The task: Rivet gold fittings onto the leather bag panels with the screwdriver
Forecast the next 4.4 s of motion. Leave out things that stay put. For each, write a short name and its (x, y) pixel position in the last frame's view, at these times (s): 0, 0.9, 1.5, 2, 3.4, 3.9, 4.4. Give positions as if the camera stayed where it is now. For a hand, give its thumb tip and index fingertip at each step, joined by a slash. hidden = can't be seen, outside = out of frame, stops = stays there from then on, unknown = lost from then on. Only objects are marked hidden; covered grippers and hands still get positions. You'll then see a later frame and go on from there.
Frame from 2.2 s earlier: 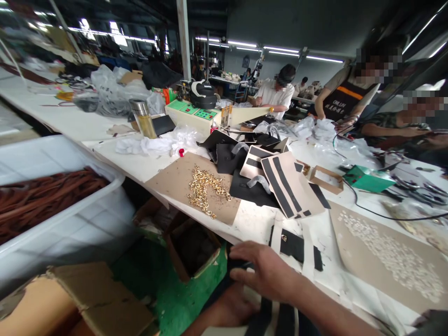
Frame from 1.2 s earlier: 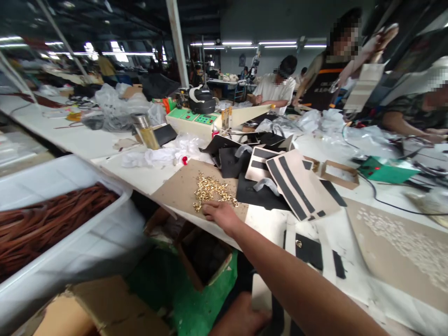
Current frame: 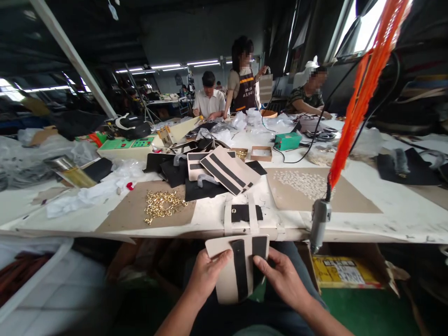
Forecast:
beige and black striped leather panel: (237, 266) (234, 244) (234, 237) (232, 232) (234, 227) (240, 225) (239, 222)
left hand: (232, 249)/(234, 242) (230, 207)/(229, 213) (230, 208)/(229, 212) (229, 224)/(229, 230) (227, 207)/(224, 197) (232, 207)/(233, 204) (233, 209)/(231, 205)
right hand: (254, 257)/(249, 258) (238, 207)/(243, 213) (238, 207)/(241, 212) (236, 217)/(242, 226) (238, 206)/(239, 211) (237, 206)/(239, 205) (291, 194)/(291, 190)

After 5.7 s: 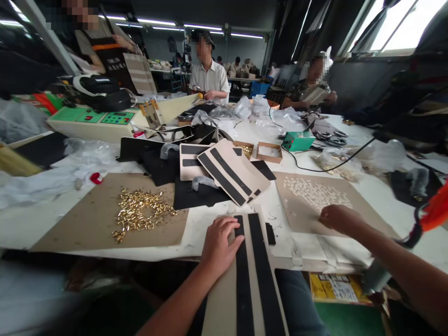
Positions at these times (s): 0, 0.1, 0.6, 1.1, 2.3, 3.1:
grey power screwdriver: (378, 275) (378, 275) (378, 275) (378, 275) (387, 259) (261, 193)
small white washer: hidden hidden (253, 223) (237, 227) (241, 230) hidden
right hand: (324, 219)/(326, 222) (323, 220)/(325, 222) (257, 223)/(258, 230) (242, 228)/(241, 234) (358, 247)/(364, 260) (237, 204)/(241, 208)

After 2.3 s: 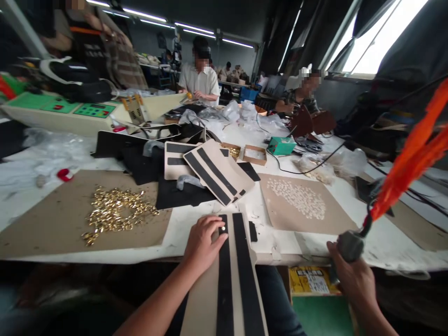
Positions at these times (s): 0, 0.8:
grey power screwdriver: (348, 250) (234, 189)
right hand: (326, 241)/(331, 252) (220, 202)/(224, 206)

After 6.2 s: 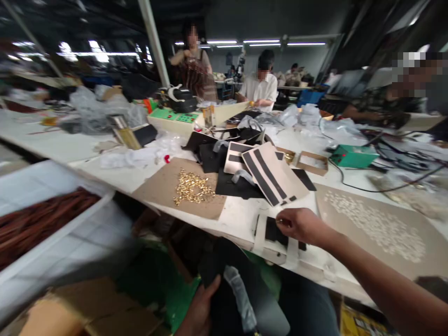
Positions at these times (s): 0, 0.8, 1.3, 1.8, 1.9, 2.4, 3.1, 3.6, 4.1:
beige and black striped leather panel: (242, 291) (241, 282) (239, 279) (237, 276) (237, 278) (241, 281) (243, 284) (243, 284) (216, 272)
small gold fitting: hidden hidden hidden hidden hidden hidden (257, 329) (258, 331) (235, 324)
small gold fitting: (279, 221) (269, 219) (269, 218) (270, 221) (270, 221) (271, 221) (271, 221) (272, 221) (276, 222)
left hand: (223, 274)/(227, 271) (220, 265)/(221, 263) unknown
right hand: (286, 226)/(288, 231) (275, 223)/(269, 225) (270, 220)/(270, 227) (273, 223)/(269, 223) (274, 222)/(269, 222) (274, 222)/(274, 227) (274, 223)/(273, 223) (277, 225)/(270, 221) (287, 223)/(284, 222)

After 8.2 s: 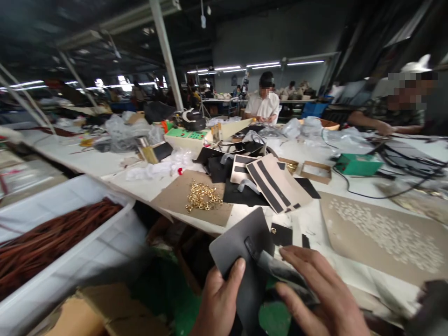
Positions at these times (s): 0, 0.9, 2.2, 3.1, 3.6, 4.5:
beige and black striped leather panel: (245, 261) (270, 284) (278, 253) (277, 252) (278, 254) (282, 242)
left hand: (242, 258)/(245, 257) (267, 278)/(257, 250) (273, 224)/(267, 210) (272, 223)/(263, 207) (272, 225)/(272, 211) (276, 223)/(276, 220)
right hand: (284, 294)/(281, 261) (300, 298)/(281, 276) (285, 226)/(286, 229) (285, 227)/(287, 229) (285, 227)/(287, 229) (346, 216)/(343, 213)

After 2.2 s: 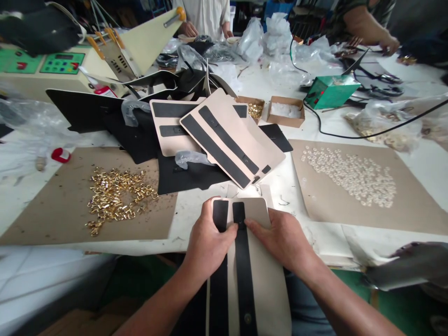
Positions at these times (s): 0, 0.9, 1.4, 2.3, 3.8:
beige and black striped leather panel: (245, 271) (244, 266) (245, 271) (249, 244) (245, 283)
left hand: (233, 221)/(223, 201) (232, 219)/(217, 195) (232, 222)/(230, 203) (238, 218)/(237, 212) (239, 230)/(238, 224)
right hand: (250, 218)/(252, 218) (250, 217)/(252, 215) (251, 217)/(253, 215) (321, 179)/(315, 173) (318, 178)/(315, 181)

